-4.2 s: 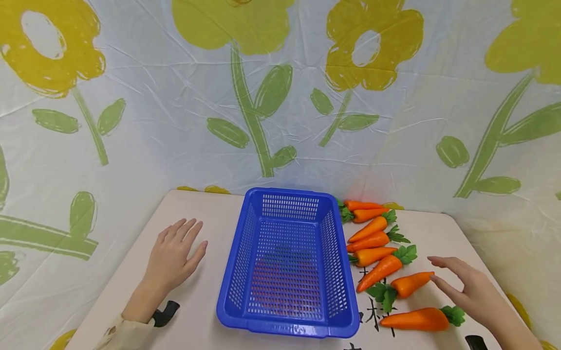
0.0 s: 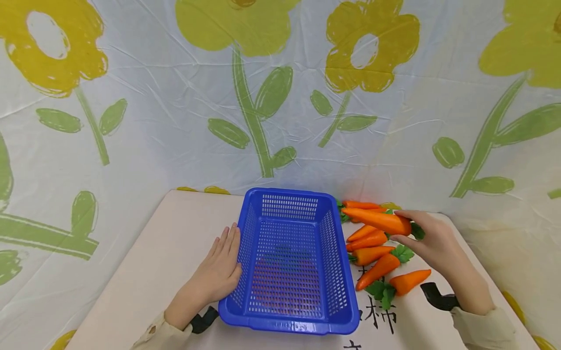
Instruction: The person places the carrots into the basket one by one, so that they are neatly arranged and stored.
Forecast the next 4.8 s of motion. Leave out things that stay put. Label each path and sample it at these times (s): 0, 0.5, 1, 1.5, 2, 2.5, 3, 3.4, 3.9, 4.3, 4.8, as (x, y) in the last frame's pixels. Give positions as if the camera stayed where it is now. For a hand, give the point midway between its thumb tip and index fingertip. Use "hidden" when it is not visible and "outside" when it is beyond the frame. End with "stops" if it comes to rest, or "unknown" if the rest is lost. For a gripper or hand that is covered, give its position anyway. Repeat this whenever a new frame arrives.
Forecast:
orange toy carrot: (382, 221) (360, 197) (332, 182) (305, 190) (289, 202) (284, 213) (286, 220) stops
right hand: (397, 229) (373, 204) (344, 187) (317, 193) (301, 205) (296, 215) (296, 223) (299, 224) (300, 217) (303, 209) (325, 203)

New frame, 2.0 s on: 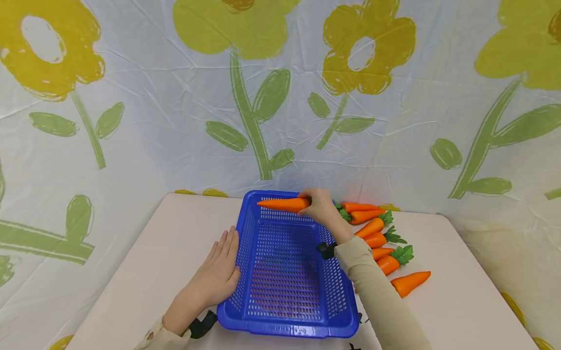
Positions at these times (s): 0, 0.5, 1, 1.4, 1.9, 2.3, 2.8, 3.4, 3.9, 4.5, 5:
orange toy carrot: (288, 204) (283, 215) (285, 223) stops
right hand: (299, 207) (294, 218) (295, 226) (298, 227) (299, 219) (301, 212) (323, 205) (380, 200) (426, 229) (432, 268) (427, 281)

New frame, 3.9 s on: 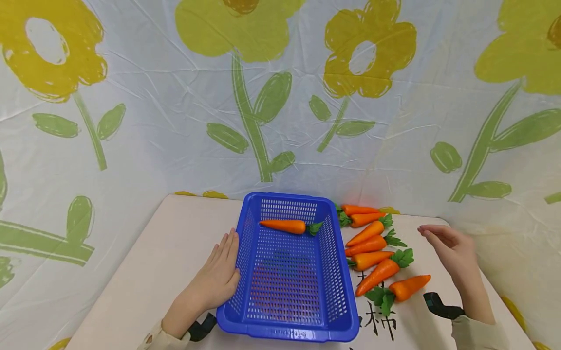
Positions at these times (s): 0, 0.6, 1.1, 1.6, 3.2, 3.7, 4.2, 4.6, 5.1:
orange toy carrot: (408, 287) (408, 287) (408, 287) (410, 288) hidden hidden (408, 259) (395, 241) (374, 220)
right hand: (426, 233) (432, 272) (427, 284) (427, 285) unknown

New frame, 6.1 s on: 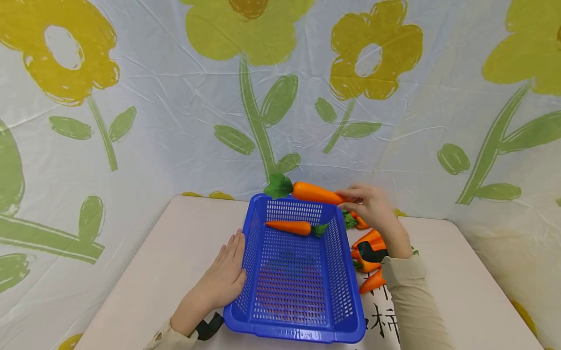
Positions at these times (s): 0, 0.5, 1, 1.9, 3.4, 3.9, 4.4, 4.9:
orange toy carrot: (315, 193) (292, 202) (286, 220) (287, 234) stops
right hand: (339, 201) (314, 207) (306, 222) (311, 240) (310, 241) (311, 232) (323, 221) (354, 215)

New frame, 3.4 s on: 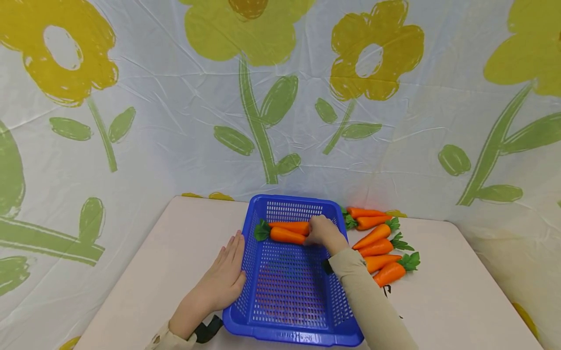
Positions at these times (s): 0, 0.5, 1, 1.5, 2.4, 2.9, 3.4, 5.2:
orange toy carrot: (387, 274) (387, 274) (387, 274) (387, 274) (387, 274) (388, 276) (389, 276) (393, 263)
right hand: (309, 242) (310, 233) (323, 223) (354, 217) (403, 254) (398, 268) (397, 275) (395, 259)

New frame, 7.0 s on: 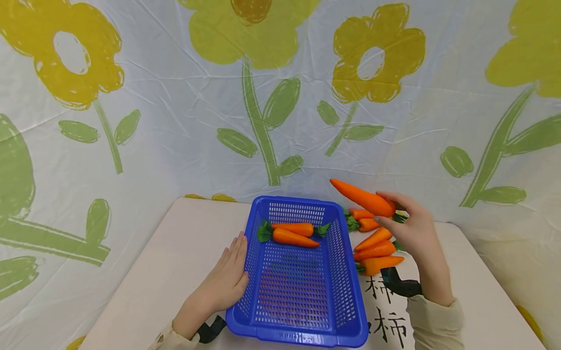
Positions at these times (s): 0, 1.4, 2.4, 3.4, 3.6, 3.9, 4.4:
orange toy carrot: (366, 199) (295, 221) (294, 249) stops
right hand: (380, 206) (312, 223) (310, 250) (312, 238) (316, 233) (327, 225) (367, 216)

